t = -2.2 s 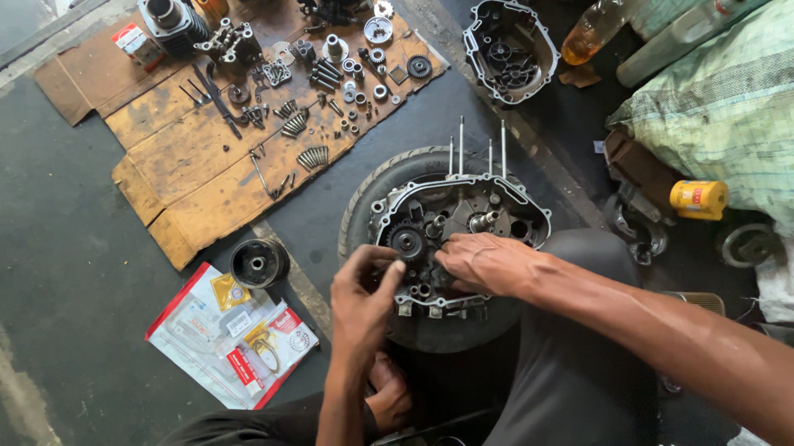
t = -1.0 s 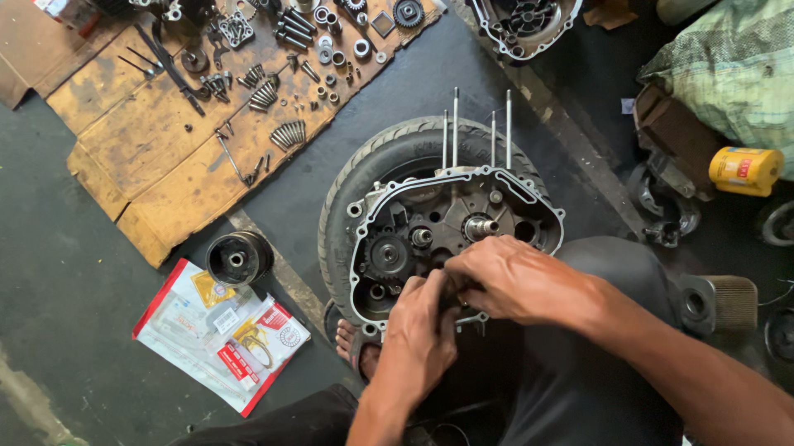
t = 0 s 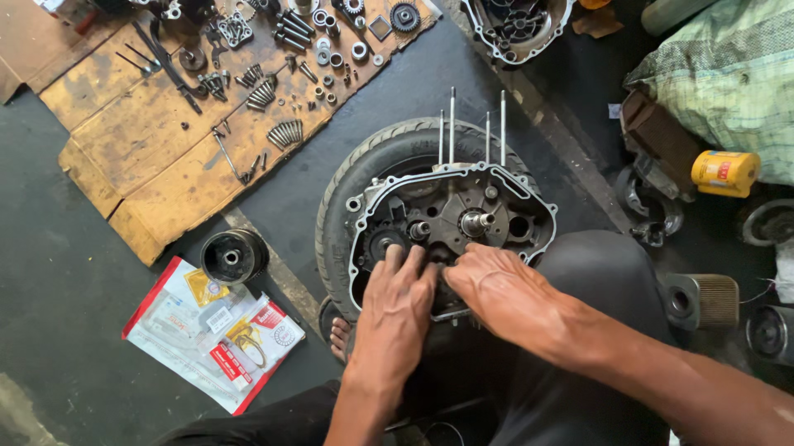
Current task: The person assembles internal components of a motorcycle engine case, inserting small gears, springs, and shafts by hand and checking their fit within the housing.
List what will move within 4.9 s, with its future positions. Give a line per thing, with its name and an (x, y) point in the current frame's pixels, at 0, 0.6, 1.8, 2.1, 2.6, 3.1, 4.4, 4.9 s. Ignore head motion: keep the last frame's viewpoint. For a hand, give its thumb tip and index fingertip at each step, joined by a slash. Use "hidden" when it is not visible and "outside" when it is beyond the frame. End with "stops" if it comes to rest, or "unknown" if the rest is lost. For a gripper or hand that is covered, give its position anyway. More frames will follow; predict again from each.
left hand: (424, 291)/(433, 262) (412, 298)/(427, 268) (408, 308)/(422, 267) (412, 307)/(419, 265) (415, 306)/(426, 267) (410, 299)/(423, 265) (418, 307)/(426, 258) (431, 305)/(439, 283)

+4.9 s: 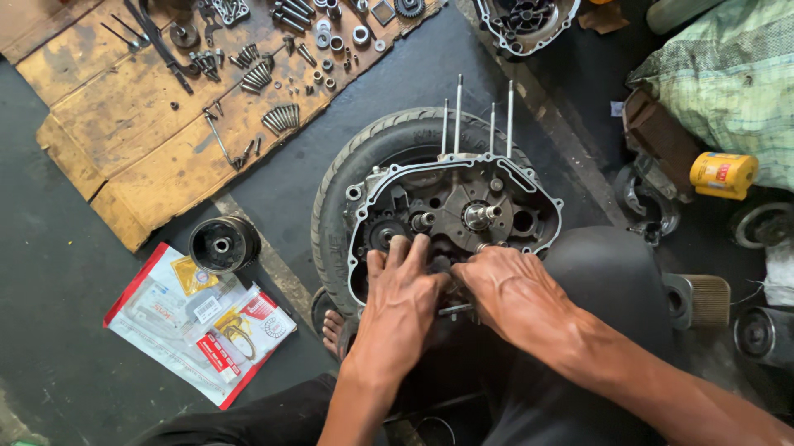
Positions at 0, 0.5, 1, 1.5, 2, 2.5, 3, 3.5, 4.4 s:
small metal stopper lever with pivot bolt: hidden hidden hidden hidden (449, 269) (447, 264) (435, 257) (439, 252) (454, 273)
small coiled torsion spring: hidden hidden hidden hidden (486, 256) (468, 256) (469, 248) (466, 242) (458, 255)
left hand: (435, 298)/(443, 276) (414, 289)/(416, 252) (428, 298)/(427, 237) (460, 294)/(456, 257) (446, 272)/(447, 255) (437, 275)/(440, 255) (418, 259)/(442, 244) (423, 262)/(442, 243) (458, 285)/(455, 272)
right hand: (472, 285)/(467, 278) (473, 290)/(477, 288) (466, 283)/(470, 282) (471, 278)/(472, 265) (488, 280)/(463, 240) (478, 268)/(463, 250) (476, 254)/(462, 237) (475, 249)/(458, 233) (470, 259)/(458, 248)

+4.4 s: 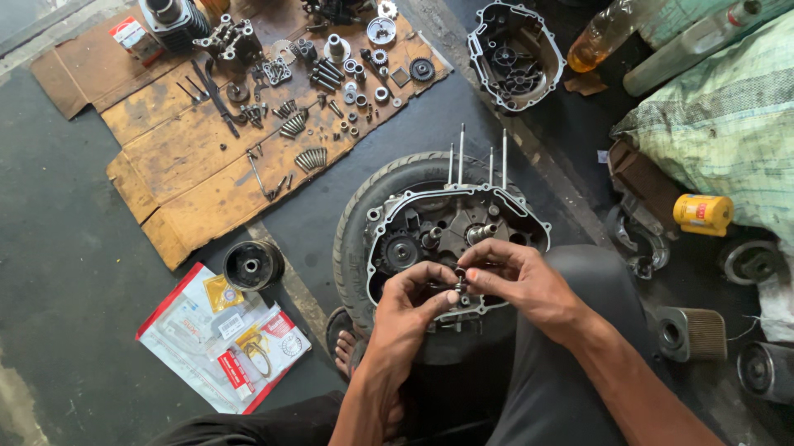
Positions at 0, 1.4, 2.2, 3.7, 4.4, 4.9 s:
small coiled torsion spring: (460, 274) hidden hidden hidden hidden (466, 294)
left hand: (460, 296)/(457, 285) (451, 280)/(450, 285) (458, 299)/(447, 280) (475, 317)/(463, 310) (460, 315)/(459, 306) (449, 303)/(455, 292)
right hand: (471, 276)/(461, 268) (465, 289)/(454, 273) (467, 281)/(460, 269) (486, 300)/(472, 295) (479, 292)/(461, 277) (477, 303)/(464, 282)

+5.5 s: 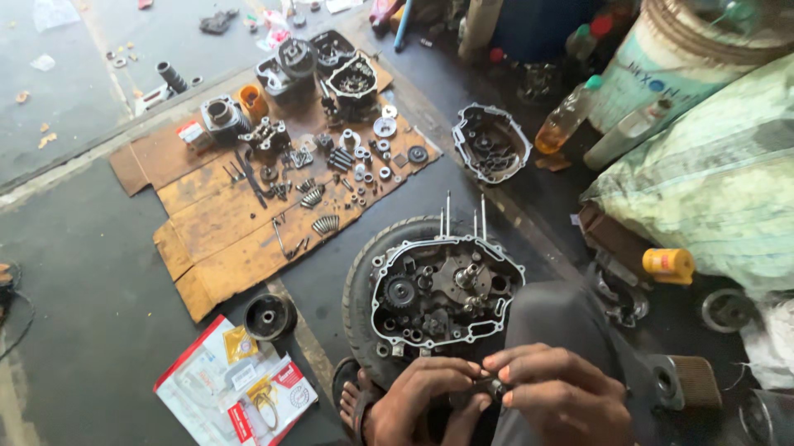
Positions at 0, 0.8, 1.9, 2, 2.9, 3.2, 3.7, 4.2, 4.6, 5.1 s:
small metal stopper lever with pivot bolt: (481, 385) (502, 379) hidden hidden hidden hidden hidden hidden (482, 395) (467, 394)
small coiled torsion spring: (499, 387) (522, 396) (484, 362) (485, 358) hidden hidden hidden (501, 372) (501, 376) (489, 385)
left hand: (486, 394)/(468, 386) (494, 388)/(486, 378) (473, 368)/(474, 361) (472, 368)/(470, 359) (465, 390)/(469, 362) (475, 397)/(477, 372) (459, 369)/(462, 365) (478, 400)/(469, 384) (471, 386)/(458, 361) (458, 379)/(438, 364)
right hand: (515, 407)/(515, 398) (515, 407)/(533, 382) (485, 376)/(481, 356) (488, 370)/(482, 349) (491, 370)/(482, 356) (501, 360)/(490, 383) (496, 365)/(476, 367) (513, 372)/(493, 363) (505, 375)/(500, 361) (495, 382)/(496, 377)

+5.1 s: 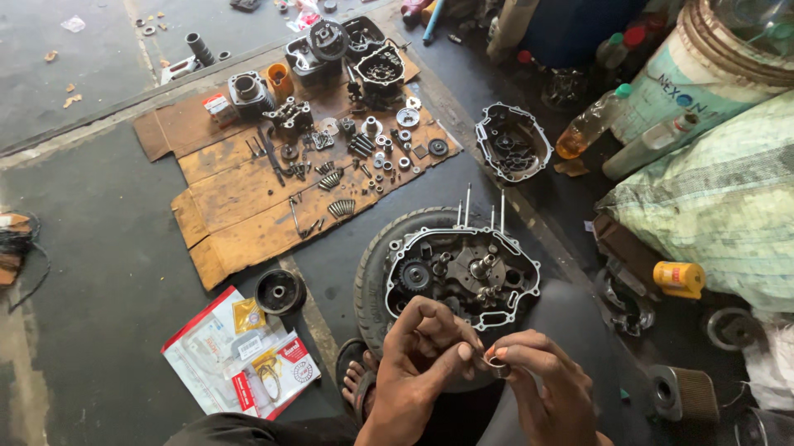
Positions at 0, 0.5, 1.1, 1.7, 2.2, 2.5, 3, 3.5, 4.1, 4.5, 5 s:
small metal stopper lever with pivot bolt: (478, 359) (482, 358) (472, 355) (465, 348) (447, 340) (455, 343) (457, 348) hidden hidden hidden hidden
small coiled torsion spring: (496, 361) (490, 354) (475, 347) (467, 338) (449, 333) (459, 336) (461, 347) hidden hidden hidden hidden
left hand: (469, 345)/(452, 331) (478, 360)/(458, 325) (467, 350)/(453, 325) (463, 349)/(449, 325) (447, 344)/(440, 326) (454, 348)/(447, 331) (454, 356)/(455, 334) (446, 390)/(459, 356) (450, 385)/(462, 355) (451, 396)/(462, 364) (433, 389)/(453, 343)
right hand: (502, 360)/(504, 351) (494, 357)/(500, 348) (589, 304)/(574, 293) (612, 363)/(607, 360) (524, 330)/(517, 321) (469, 334)/(464, 322) (478, 347)/(467, 332) (495, 323)/(489, 318) (489, 326)/(485, 321) (488, 326)/(485, 320) (491, 329)/(489, 327)

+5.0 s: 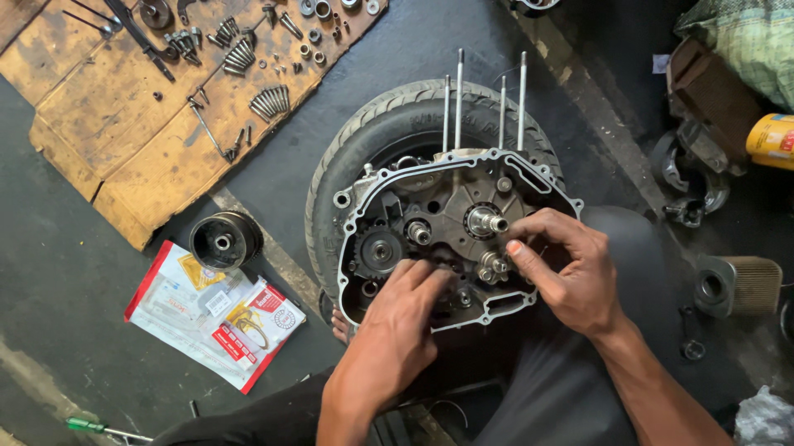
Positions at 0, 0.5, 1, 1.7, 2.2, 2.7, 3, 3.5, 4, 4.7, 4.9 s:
left hand: (425, 336)/(453, 275) (436, 330)/(465, 278) (444, 348)/(466, 280) (445, 349)/(460, 273) (441, 334)/(473, 279) (443, 323)/(486, 279) (438, 325)/(480, 285) (447, 326)/(480, 283) (463, 296)/(443, 288) (443, 334)/(438, 268) (444, 339)/(440, 269)
right hand: (511, 245)/(509, 240) (505, 270)/(494, 261) (505, 265)/(491, 258) (499, 264)/(492, 254) (498, 264)/(494, 254) (496, 265)/(494, 255) (496, 263)/(492, 254) (497, 262)/(492, 251) (473, 298)/(466, 279) (488, 321)/(466, 295) (489, 316)/(461, 293)

